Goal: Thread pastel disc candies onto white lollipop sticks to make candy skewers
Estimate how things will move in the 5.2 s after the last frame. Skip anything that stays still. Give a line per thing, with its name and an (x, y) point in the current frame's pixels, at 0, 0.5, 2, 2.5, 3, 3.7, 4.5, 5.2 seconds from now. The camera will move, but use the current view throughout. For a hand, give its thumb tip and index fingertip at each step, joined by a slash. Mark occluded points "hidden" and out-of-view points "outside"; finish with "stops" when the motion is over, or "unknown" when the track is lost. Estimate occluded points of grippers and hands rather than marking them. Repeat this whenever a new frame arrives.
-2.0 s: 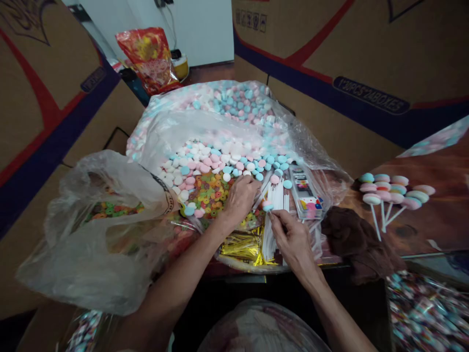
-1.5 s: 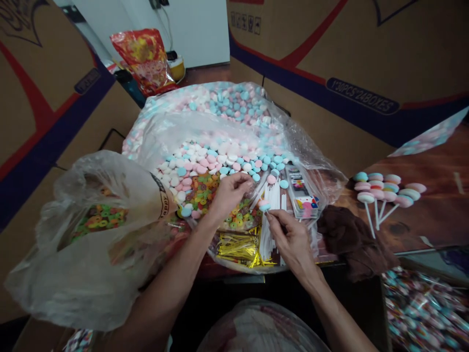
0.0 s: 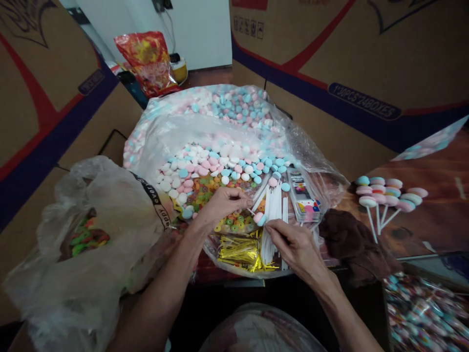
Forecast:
candy skewer with blue and white discs: (260, 219) (257, 215) (278, 205) (278, 203) (280, 203) (265, 207) (261, 205) (275, 205)
blue and white disc candy: hidden hidden hidden hidden hidden (254, 185) (258, 194) (270, 195)
left hand: (256, 202)/(249, 205) (262, 201)/(255, 207) (260, 179)/(261, 181) (263, 176)/(267, 176) (260, 185)/(269, 181) (258, 189)/(258, 182) (254, 194)/(260, 188) (246, 206)/(253, 208)
right hand: (270, 229)/(263, 234) (261, 224)/(257, 229) (280, 213)/(278, 221) (280, 214)/(278, 220) (282, 213)/(278, 216) (271, 217)/(265, 219) (266, 211)/(263, 220) (276, 212)/(275, 220)

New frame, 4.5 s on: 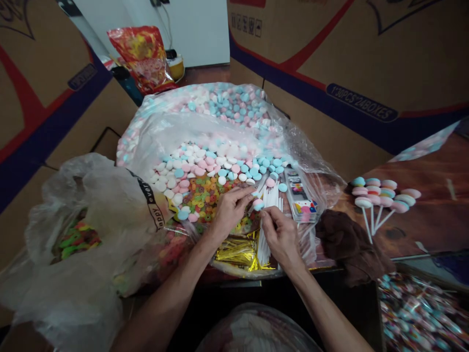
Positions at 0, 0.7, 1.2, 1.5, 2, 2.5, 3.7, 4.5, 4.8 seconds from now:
candy skewer with blue and white discs: (259, 206) (272, 206) (269, 211) (267, 211) (260, 211) (255, 213) (260, 214) (265, 218) (264, 218)
blue and white disc candy: (256, 195) (268, 195) (264, 200) (262, 199) (252, 196) (247, 201) (252, 202) (259, 205) (257, 207)
yellow ring candy: hidden hidden hidden hidden (235, 185) (237, 187) (247, 188) (254, 195) (252, 197)
left hand: (251, 195)/(257, 189) (244, 207)/(250, 208) (240, 198)/(246, 199) (241, 200)/(247, 198) (238, 188)/(236, 180) (240, 187)/(239, 185) (249, 192)/(251, 191) (258, 191)/(256, 189) (257, 190)/(257, 195)
right hand: (263, 212)/(261, 221) (273, 213)/(272, 221) (271, 219)/(269, 226) (270, 220)/(268, 226) (268, 225)/(261, 219) (263, 226)/(255, 220) (267, 226)/(261, 225) (272, 233)/(265, 232) (273, 232)/(266, 235)

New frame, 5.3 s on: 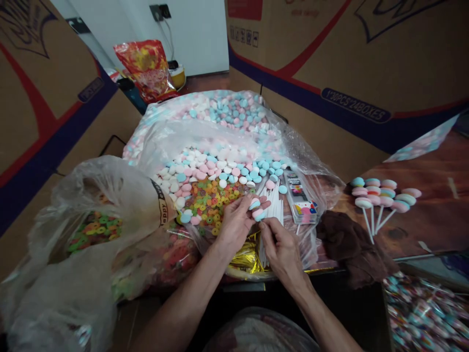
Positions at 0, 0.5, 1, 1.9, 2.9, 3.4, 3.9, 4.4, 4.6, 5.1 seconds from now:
candy skewer with blue and white discs: (259, 214) (281, 207) (279, 208) (271, 214) (263, 213) (261, 214) (271, 210) (407, 197) stops
white lollipop stick for candy skewer: hidden hidden hidden hidden hidden hidden hidden (293, 245) (293, 245) (289, 228)
white and blue disc candy: hidden hidden (251, 176) (248, 186) (251, 192) (253, 199) (263, 192) hidden hidden hidden
left hand: (257, 192)/(259, 198) (254, 178)/(257, 182) (251, 178)/(253, 170) (252, 190)/(251, 179) (251, 197)/(255, 187) (254, 199)/(255, 195) (260, 196)/(260, 186) (236, 186)/(239, 184) (239, 183)/(244, 181) (247, 180)/(245, 177)
right hand: (263, 225)/(260, 233) (282, 217)/(279, 225) (280, 218)/(279, 227) (275, 223)/(272, 230) (268, 221)/(267, 231) (266, 222)/(263, 230) (275, 217)/(270, 227) (404, 208)/(396, 209) (401, 205)/(414, 205) (277, 218)/(275, 204)

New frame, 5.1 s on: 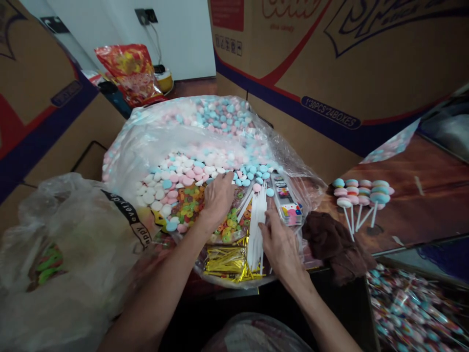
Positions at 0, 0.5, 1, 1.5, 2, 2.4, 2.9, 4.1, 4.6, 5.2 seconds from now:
white lollipop stick for candy skewer: (276, 232) (272, 217) (271, 217) (271, 218) (275, 213) (281, 213) (265, 218) (243, 222) (240, 229) (253, 214)
pink and white disc candy: hidden hidden (232, 182) (237, 189) (241, 205) (253, 212) (248, 219) (225, 201) (230, 209) (250, 207)
left hand: (235, 185)/(233, 182) (233, 185)/(233, 183) (232, 185)/(236, 179) (237, 189)/(242, 188) (242, 205)/(248, 204) (256, 214)/(259, 213) (249, 212)/(249, 209) (225, 204)/(226, 192) (233, 211)/(232, 201) (238, 208)/(245, 197)
right hand: (265, 222)/(263, 208) (271, 219)/(269, 219) (264, 223)/(262, 227) (264, 223)/(263, 227) (270, 221)/(272, 223) (274, 227)/(274, 226) (249, 220)/(252, 218) (255, 238)/(247, 231) (241, 232)/(237, 239) (251, 212)/(252, 222)

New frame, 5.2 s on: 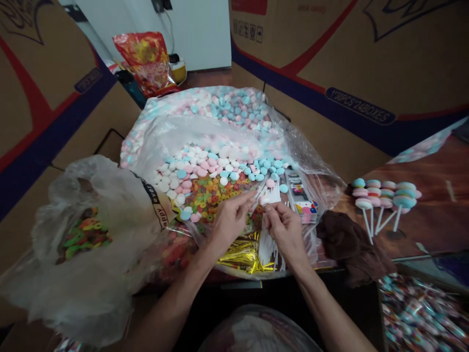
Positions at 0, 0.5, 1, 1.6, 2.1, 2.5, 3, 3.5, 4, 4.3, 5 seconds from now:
white lollipop stick for candy skewer: (267, 208) (270, 210) (269, 210) (262, 212) (261, 214) (261, 213) (273, 208) (275, 205) (275, 207) (276, 205) (263, 208)
pink and white disc candy: (265, 200) (268, 203) (267, 204) (258, 206) (257, 208) (257, 208) (271, 204) (275, 203) (273, 204) (275, 202) (260, 203)
green ring candy: hidden hidden hidden (248, 188) (247, 191) (253, 196) (269, 197) (273, 197) (272, 197) (274, 195) hidden
blue disc candy: hidden hidden hidden hidden hidden hidden hidden hidden hidden (256, 180) (247, 184)
left hand: (252, 201)/(260, 190) (250, 186)/(254, 187) (250, 194)/(258, 191) (250, 191)/(251, 185) (246, 190)/(250, 187) (252, 198)/(254, 193) (261, 198)/(271, 192) (257, 177)/(259, 174) (257, 179)/(258, 177) (253, 183)/(258, 174) (251, 186)/(249, 177)
right hand: (265, 206)/(265, 216) (271, 210)/(271, 221) (270, 211)/(266, 218) (265, 219)/(258, 213) (264, 219)/(258, 221) (262, 216)/(262, 227) (273, 208)/(273, 221) (275, 209)/(274, 218) (275, 210)/(274, 219) (277, 210)/(274, 212) (268, 216)/(260, 210)

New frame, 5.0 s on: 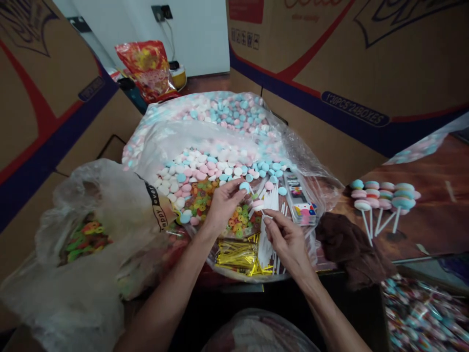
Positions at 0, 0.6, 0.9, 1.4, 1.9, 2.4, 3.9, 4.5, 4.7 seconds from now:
white lollipop stick for candy skewer: (261, 210) (257, 218) (252, 218) (255, 217) (278, 213) (277, 218) (259, 222) stops
pink and white disc candy: (258, 205) (255, 214) (250, 214) (253, 214) (277, 211) (276, 217) (258, 222) stops
blue disc candy: (245, 187) (244, 194) (245, 197) (248, 204) (272, 200) (271, 205) (251, 209) stops
left hand: (249, 188)/(248, 180) (246, 198)/(246, 189) (243, 199)/(247, 192) (247, 208)/(252, 198) (247, 192)/(254, 186) (243, 215)/(248, 215) (245, 197)/(243, 192) (248, 199)/(241, 201) (249, 199)/(239, 198)
right hand: (266, 219)/(259, 212) (263, 225)/(261, 235) (255, 224)/(257, 237) (256, 221)/(258, 233) (279, 218)/(279, 229) (279, 224)/(277, 233) (263, 230)/(258, 234) (261, 231)/(262, 243) (260, 229)/(259, 240)

